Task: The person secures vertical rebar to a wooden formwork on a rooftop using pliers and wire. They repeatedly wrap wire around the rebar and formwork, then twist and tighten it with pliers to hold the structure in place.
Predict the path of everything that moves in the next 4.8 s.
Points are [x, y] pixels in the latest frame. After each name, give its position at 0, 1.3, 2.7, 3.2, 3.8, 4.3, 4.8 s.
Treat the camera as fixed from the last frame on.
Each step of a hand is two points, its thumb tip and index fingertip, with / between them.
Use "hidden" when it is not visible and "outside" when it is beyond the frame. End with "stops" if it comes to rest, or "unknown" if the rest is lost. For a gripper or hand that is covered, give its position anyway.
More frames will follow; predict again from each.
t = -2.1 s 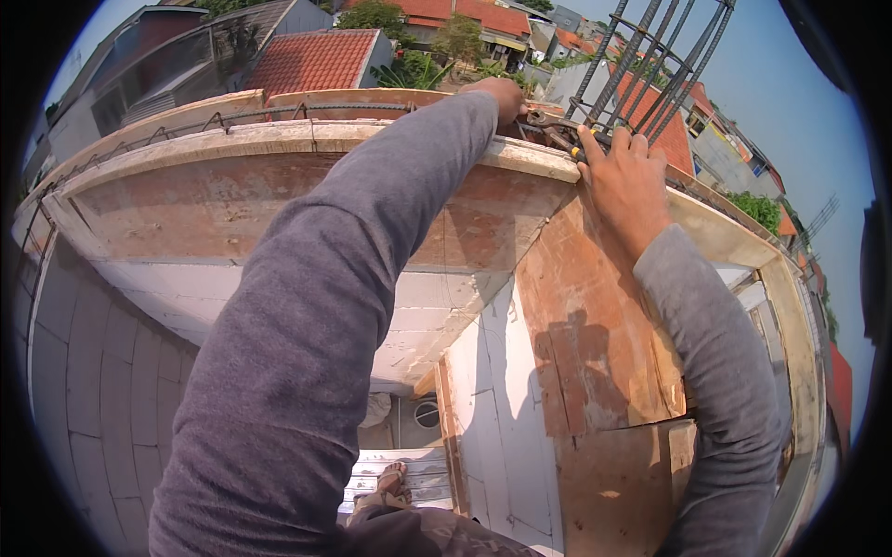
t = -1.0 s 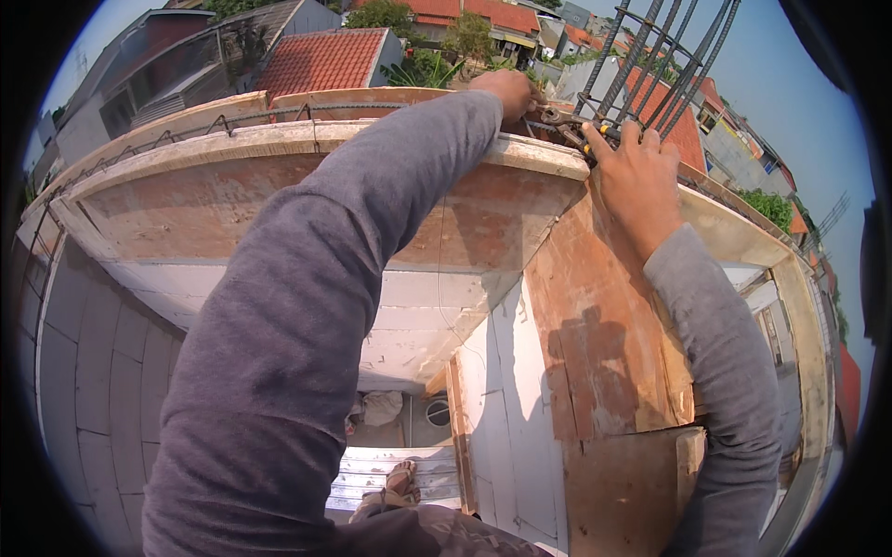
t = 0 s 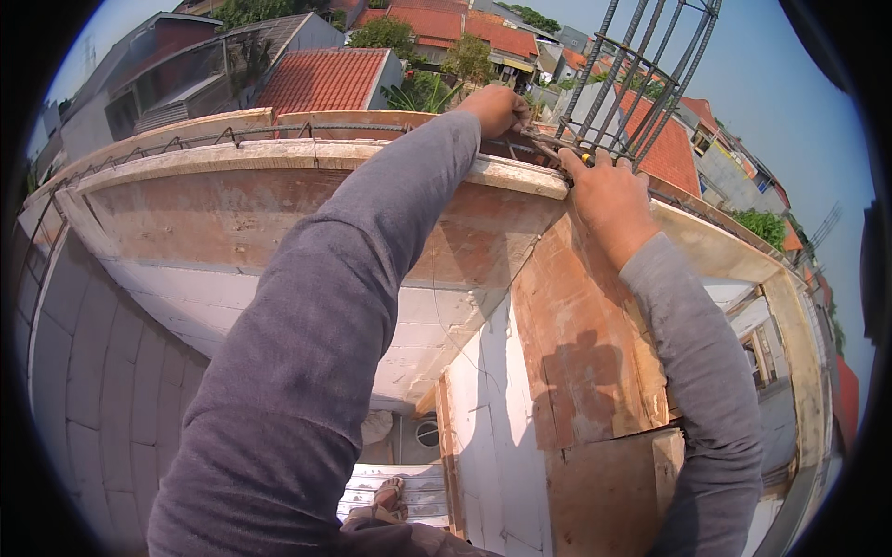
thin metal tie wire: [433, 258] [437, 249] [446, 250] [474, 262] hidden hidden hidden
left hand: [514, 124]/[518, 125] [507, 132]/[510, 124] [516, 113]/[524, 106] [514, 127]/[508, 127] [514, 133]/[517, 129] [515, 133]/[519, 130] [509, 127]/[512, 126]
right hand: [584, 178]/[573, 157] [591, 181]/[585, 155] [586, 177]/[592, 142] [580, 182]/[573, 140] [596, 175]/[574, 142] [577, 172]/[576, 144] [566, 147]/[567, 171]

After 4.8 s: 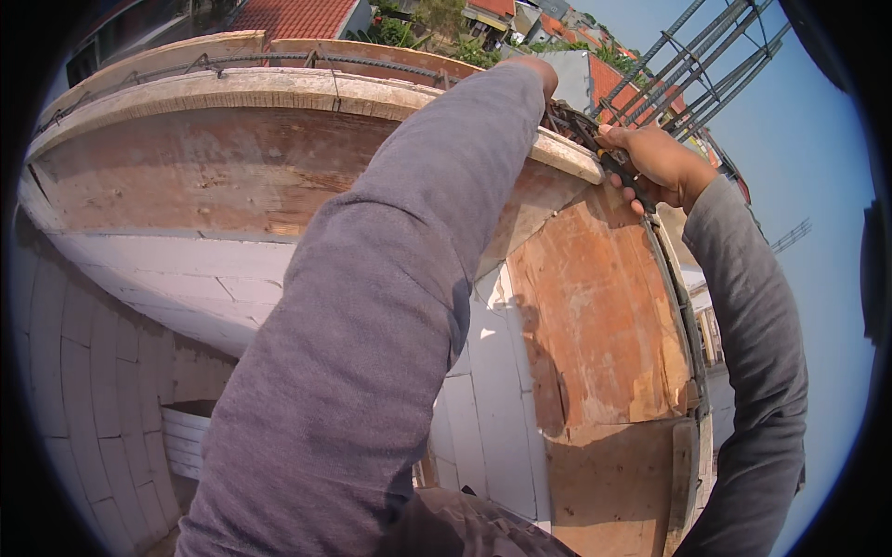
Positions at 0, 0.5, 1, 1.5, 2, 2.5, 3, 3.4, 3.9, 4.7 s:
steel pliers with black and yellow handles: [604, 152] [628, 151] [642, 149] [621, 147] [610, 148] [612, 153] [622, 151] [612, 143] [593, 137] [588, 135]
left hand: [532, 92]/[532, 90] [579, 89]/[579, 85] [587, 60]/[584, 68] [596, 73]/[592, 78] [582, 72]/[579, 75] [580, 69]/[580, 75] [544, 59]/[531, 57] [538, 85]/[530, 84] [537, 85]/[533, 85] [537, 98]/[533, 93]
right hand: [607, 132]/[598, 153] [650, 137]/[621, 148] [664, 180]/[635, 149] [666, 176]/[634, 147] [623, 168]/[602, 147] [620, 175]/[610, 147] [639, 160]/[629, 170] [616, 142]/[624, 158] [604, 147]/[611, 151] [595, 150]/[612, 148]

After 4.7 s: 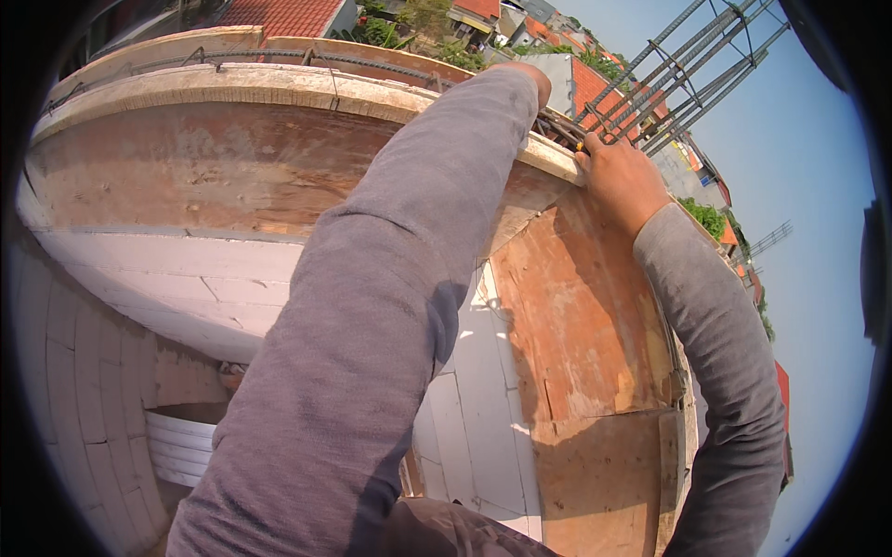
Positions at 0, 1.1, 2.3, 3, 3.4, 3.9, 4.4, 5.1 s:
left hand: [525, 104]/[521, 99] [530, 104]/[526, 100] [549, 105]/[540, 101] [550, 105]/[543, 101] [550, 104]/[546, 102] [538, 103]/[536, 101] [533, 100]/[533, 98] [536, 97]/[539, 95]
right hand: [581, 156]/[597, 153] [584, 152]/[590, 142] [584, 160]/[601, 143] [582, 158]/[582, 137] [585, 144]/[584, 116] [573, 154]/[593, 153] [575, 157]/[581, 151] [581, 142]/[588, 136]

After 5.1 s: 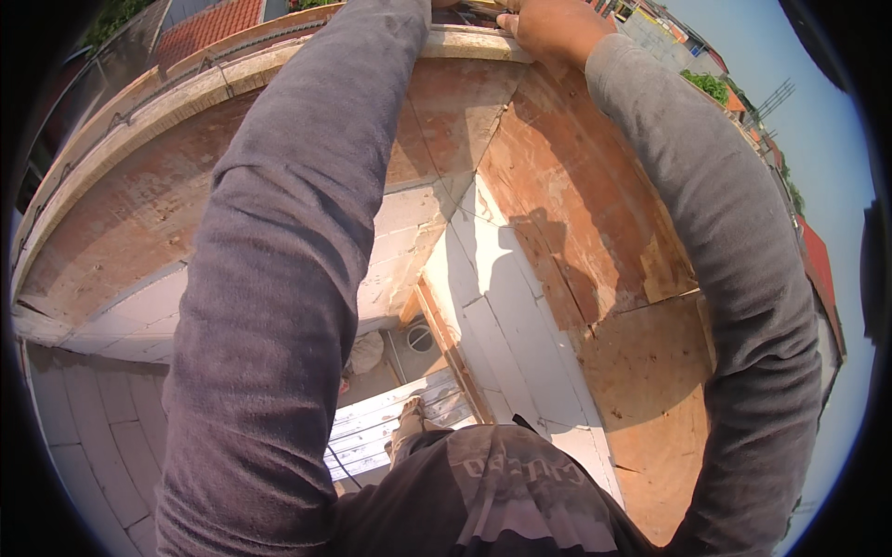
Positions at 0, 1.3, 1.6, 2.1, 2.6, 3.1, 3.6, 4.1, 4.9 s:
steel pliers with black and yellow handles: [491, 11] [498, 22] [492, 18] [495, 28] [494, 21] [492, 13] [482, 17] [523, 23] [478, 11]
thin metal tie wire: hidden [454, 112] [456, 120] [442, 144] [433, 145] [439, 150] [444, 132] [443, 133] [420, 148]
left hand: outside [443, 13]/outside [440, 8]/[433, 1] [443, 6]/[437, 4] outside [435, 15]/[438, 2] [432, 5]/[429, 5] [437, 4]/outside [418, 7]/[424, 4]
right hand: [508, 16]/[517, 9] [526, 50]/[539, 36] [522, 53]/[523, 42] [510, 51]/[527, 29] [513, 42]/[525, 22] [515, 6]/[510, 21] [508, 40]/[513, 31] [561, 47]/[561, 55] [525, 30]/[539, 28]

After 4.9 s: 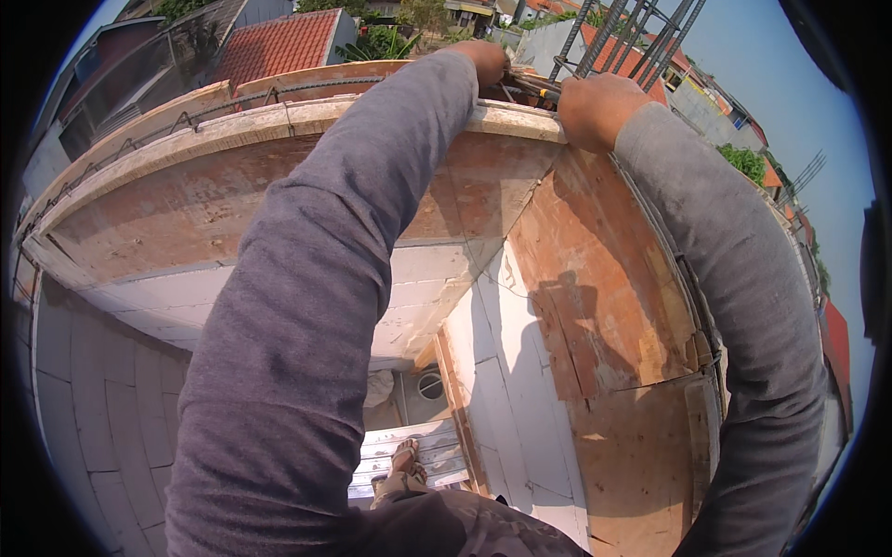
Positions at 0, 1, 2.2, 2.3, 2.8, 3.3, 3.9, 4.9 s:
steel pliers with black and yellow handles: [544, 91] [764, 137] [675, 428] [661, 443] [728, 416] [682, 450] [682, 449] [739, 405]
thin metal tie wire: [471, 209] hidden [583, 342] [560, 362] [633, 357] [595, 434] [586, 425] [362, 86]
left hand: [493, 72]/[498, 70] [498, 65]/[491, 64] [586, 358]/[591, 325] [555, 361]/[558, 346] [646, 337]/[637, 329] [602, 425]/[588, 412] [615, 419]/[597, 408] [382, 80]/[373, 85]
right hand: [583, 116]/[596, 115] [789, 173]/[778, 182] [698, 481]/[711, 426] [689, 488]/[701, 438] [746, 463]/[750, 420] [692, 495]/[703, 463] [682, 491]/[703, 475] [736, 448]/[752, 418]

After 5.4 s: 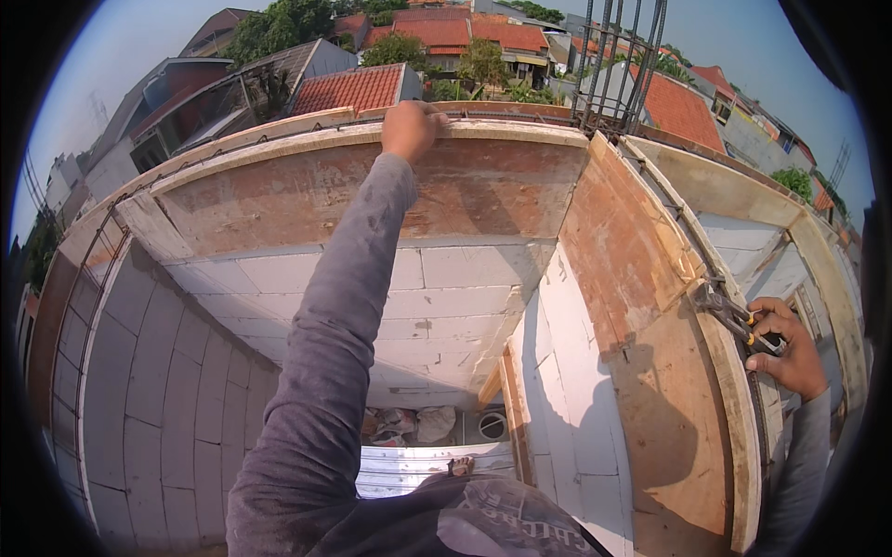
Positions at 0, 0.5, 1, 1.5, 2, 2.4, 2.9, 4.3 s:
thin metal tie wire: [435, 128] [546, 291] [547, 69] [553, 106] [559, 110] [556, 108] hidden hidden
left hand: [444, 112]/[435, 119] [537, 214]/[571, 233] [530, 60]/[538, 65] [544, 94]/[536, 94] [543, 106]/[540, 107] [551, 103]/[543, 109] [551, 104]/[544, 103] [518, 81]/[512, 83]
right hand: [746, 372]/[759, 340] [648, 345]/[665, 273] [561, 67]/[555, 66] [569, 115]/[570, 118] [576, 113]/[576, 118] [570, 109]/[570, 115] [562, 106]/[560, 112] [592, 168]/[591, 156]

